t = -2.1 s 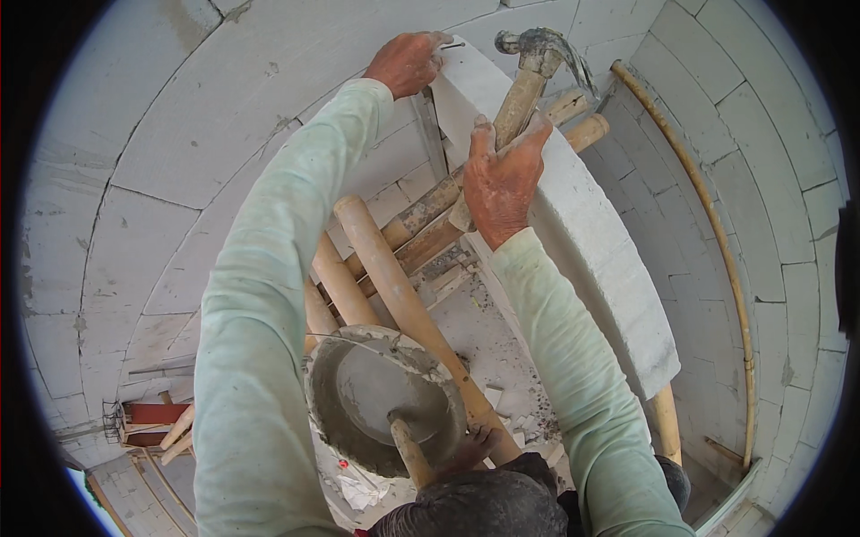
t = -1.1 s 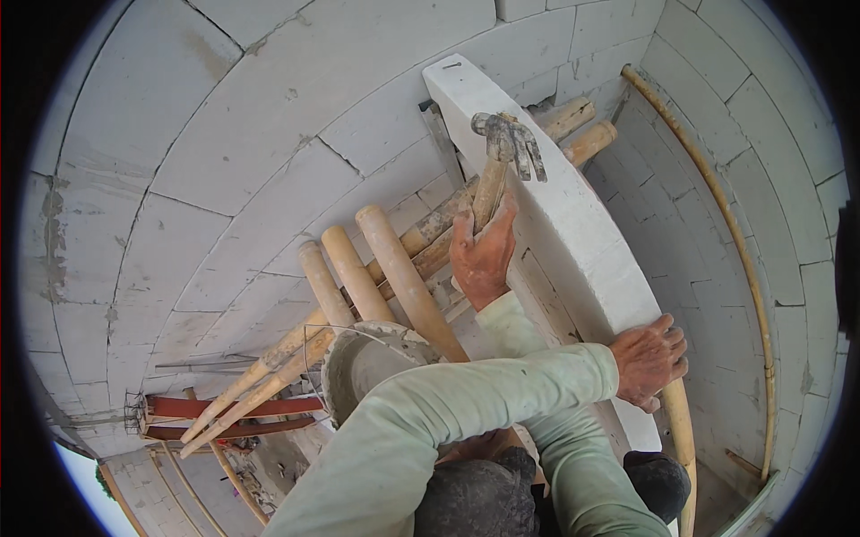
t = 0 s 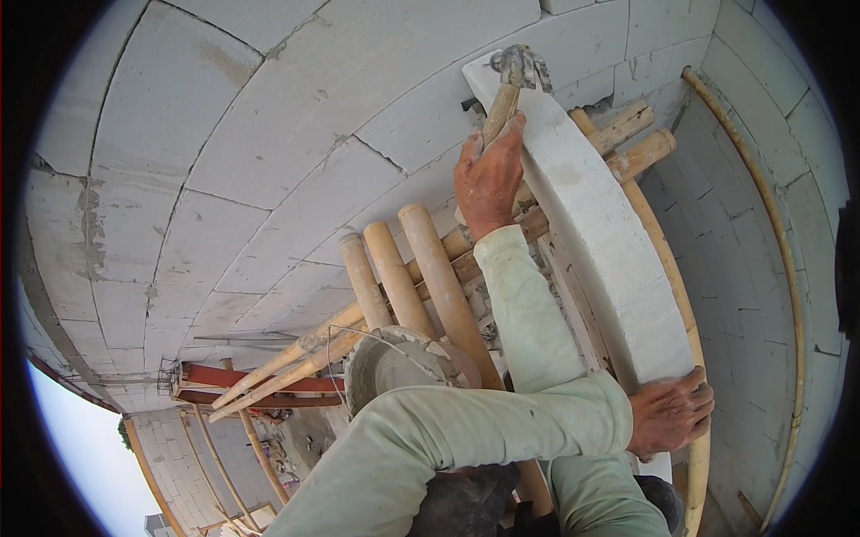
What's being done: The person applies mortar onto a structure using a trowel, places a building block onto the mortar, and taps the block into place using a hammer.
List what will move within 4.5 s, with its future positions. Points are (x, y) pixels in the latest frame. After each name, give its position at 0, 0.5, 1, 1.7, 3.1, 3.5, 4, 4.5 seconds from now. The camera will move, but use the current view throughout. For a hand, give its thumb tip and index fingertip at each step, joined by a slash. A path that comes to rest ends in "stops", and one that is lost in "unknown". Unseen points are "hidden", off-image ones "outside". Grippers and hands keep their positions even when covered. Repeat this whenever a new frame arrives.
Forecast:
claw hammer with wooden handle: (504, 105) (501, 105) (504, 109) (526, 119) (509, 139) (509, 255) (529, 145) (497, 105)
left hand: (660, 439)/(691, 408) (681, 427)/(698, 410) (684, 425)/(698, 409) (682, 426)/(698, 410) (662, 436)/(691, 409) (648, 439)/(697, 403) (252, 94)/(196, 42) (207, 108)/(182, 61)
right hand: (476, 134)/(525, 110) (475, 132)/(525, 111) (472, 136)/(521, 114) (479, 135)/(537, 119) (474, 168)/(511, 156) (481, 284)/(510, 266) (489, 169)/(534, 149) (461, 114)/(498, 113)

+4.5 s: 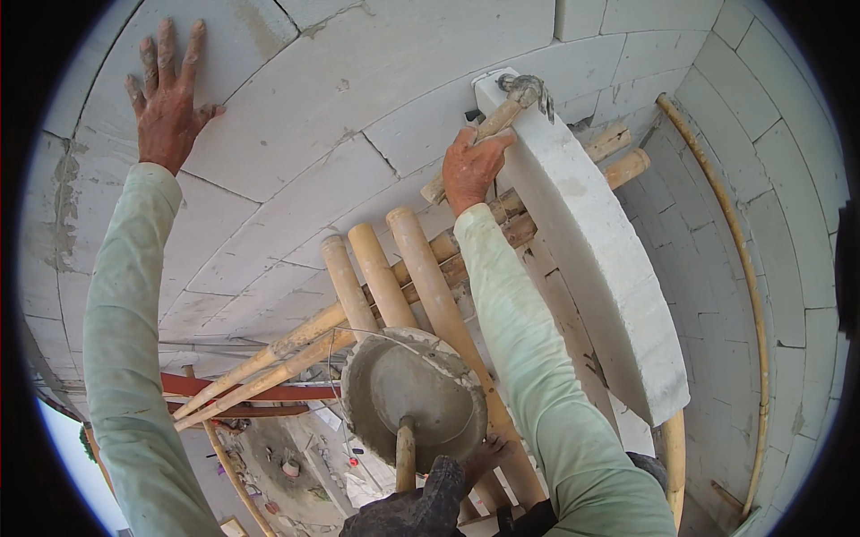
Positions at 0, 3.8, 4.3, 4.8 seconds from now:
claw hammer with wooden handle: (500, 118) (671, 434) (661, 428) (626, 433)
right hand: (467, 123)/(498, 125) (643, 445)/(659, 436) (624, 447)/(640, 439) (603, 443)/(628, 438)

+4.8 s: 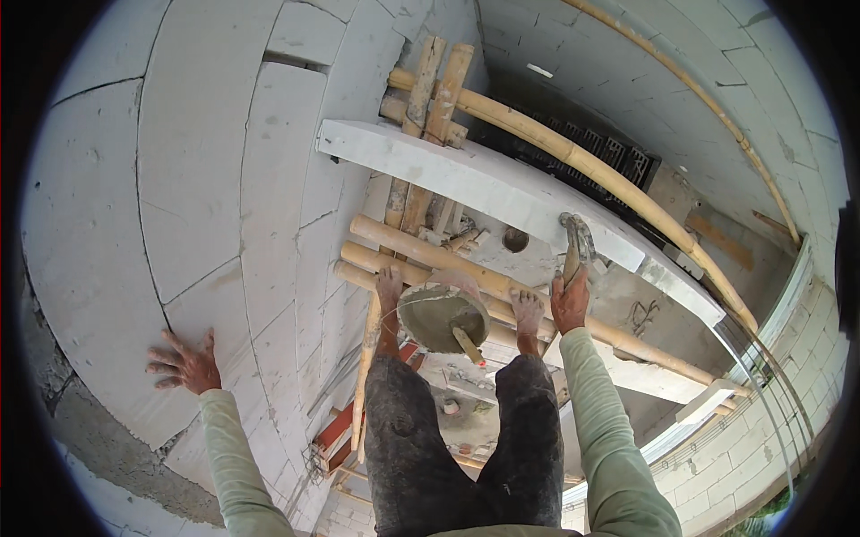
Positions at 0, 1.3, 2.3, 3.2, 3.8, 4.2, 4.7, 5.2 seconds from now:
claw hammer with wooden handle: (572, 259) hidden (346, 184) (339, 187) (341, 185) (326, 181) (325, 181) (378, 277)
left hand: (213, 326)/(164, 327) (433, 213)/(442, 170) (433, 181)/(455, 153) (431, 184)/(455, 152) (435, 183)/(456, 152) (436, 181)/(456, 152) (436, 181)/(454, 153) (382, 144)/(362, 105)
right hand: (558, 274)/(577, 261) (377, 236)/(394, 227) (366, 180)/(388, 181) (308, 190)/(326, 193) (314, 190)/(331, 192) (309, 193)/(325, 194) (306, 192)/(324, 192) (354, 291)/(364, 289)

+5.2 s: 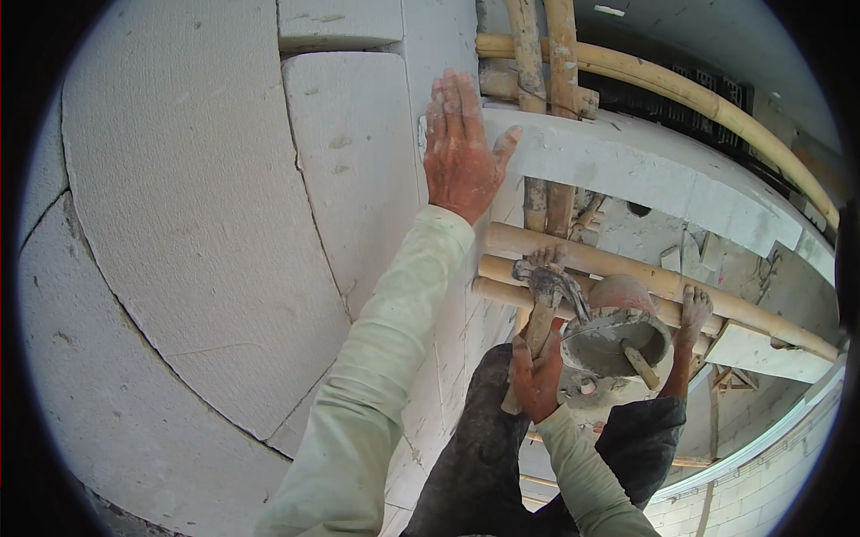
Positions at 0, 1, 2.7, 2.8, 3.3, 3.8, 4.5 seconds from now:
claw hammer with wooden handle: (542, 315) (637, 352) (728, 268) (722, 291) (728, 265) (742, 321) (726, 422)
left hand: (517, 136)/(469, 83) (666, 190)/(659, 119) (671, 195)/(703, 169) (666, 199)/(703, 169) (669, 193)/(698, 169) (657, 218)/(693, 165) (667, 218)/(701, 168)
right hand: (513, 340)/(524, 333) (621, 382)/(634, 372) (721, 301)/(741, 276) (727, 308)/(745, 286) (722, 304)/(740, 281) (740, 334)/(755, 316) (718, 436)/(723, 437)

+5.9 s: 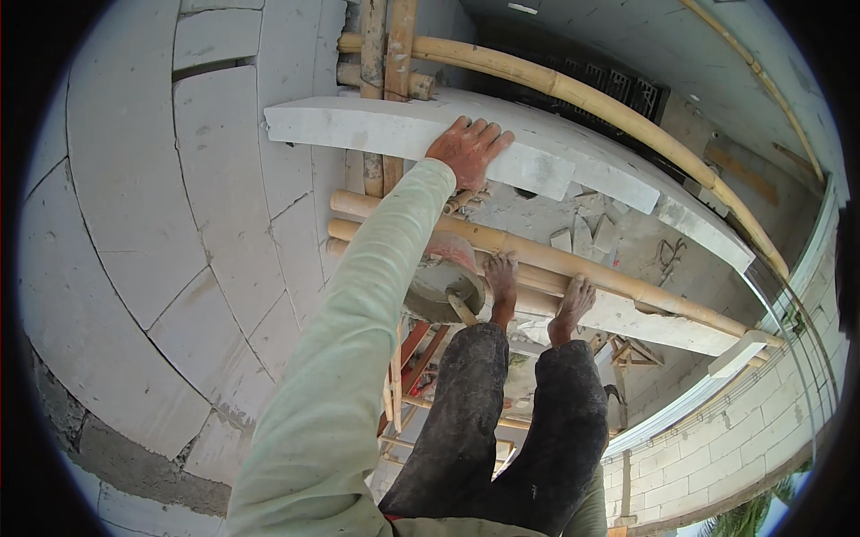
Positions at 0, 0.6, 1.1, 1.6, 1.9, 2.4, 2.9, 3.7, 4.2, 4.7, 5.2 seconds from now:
claw hammer with wooden handle: (617, 407) (628, 414) (613, 439) (657, 393) hidden hidden hidden hidden hidden (617, 465) (585, 456)
left hand: (476, 172)/(499, 131) (451, 179)/(472, 125) (335, 382)/(290, 357) (408, 471)/(377, 460) (444, 464)/(418, 454) (445, 442)/(424, 433) (465, 426)/(449, 418) (323, 454)/(296, 443) unknown
right hand: (588, 329)/(591, 326) (614, 426)/(622, 425) (602, 450)/(611, 447) (643, 407)/(654, 400) unknown

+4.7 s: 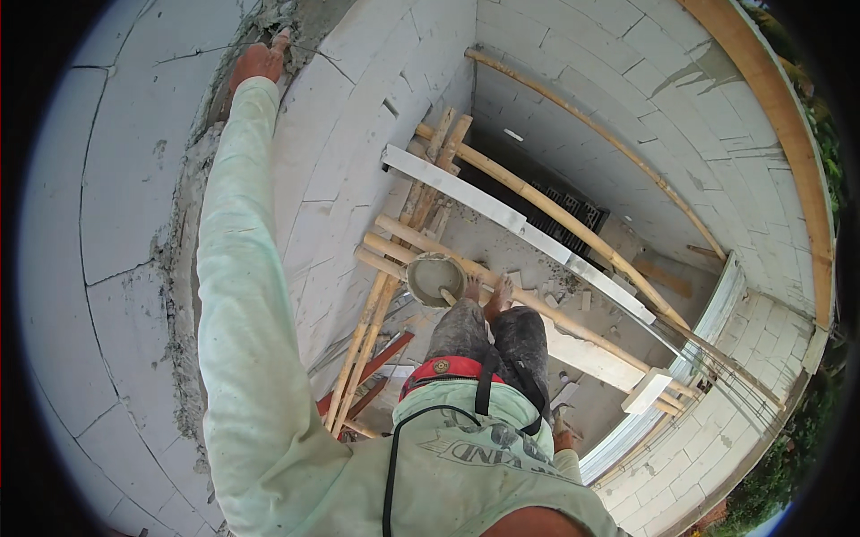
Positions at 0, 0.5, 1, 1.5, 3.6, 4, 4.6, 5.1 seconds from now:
claw hammer with wooden handle: (559, 419) (535, 404) (539, 385) (548, 368) (593, 324) (592, 321) (537, 284) (544, 267)
left hand: (285, 32)/(265, 56) (267, 47)/(248, 80) (268, 50)/(244, 79) (282, 45)/(256, 68) unknown
right hand: (547, 430)/(558, 430) (524, 415)/(536, 414) (527, 393)/(538, 394) (539, 377)/(549, 378) (588, 340)/(598, 337) (586, 337)/(595, 335) (532, 287)/(533, 289) (544, 269)/(539, 269)

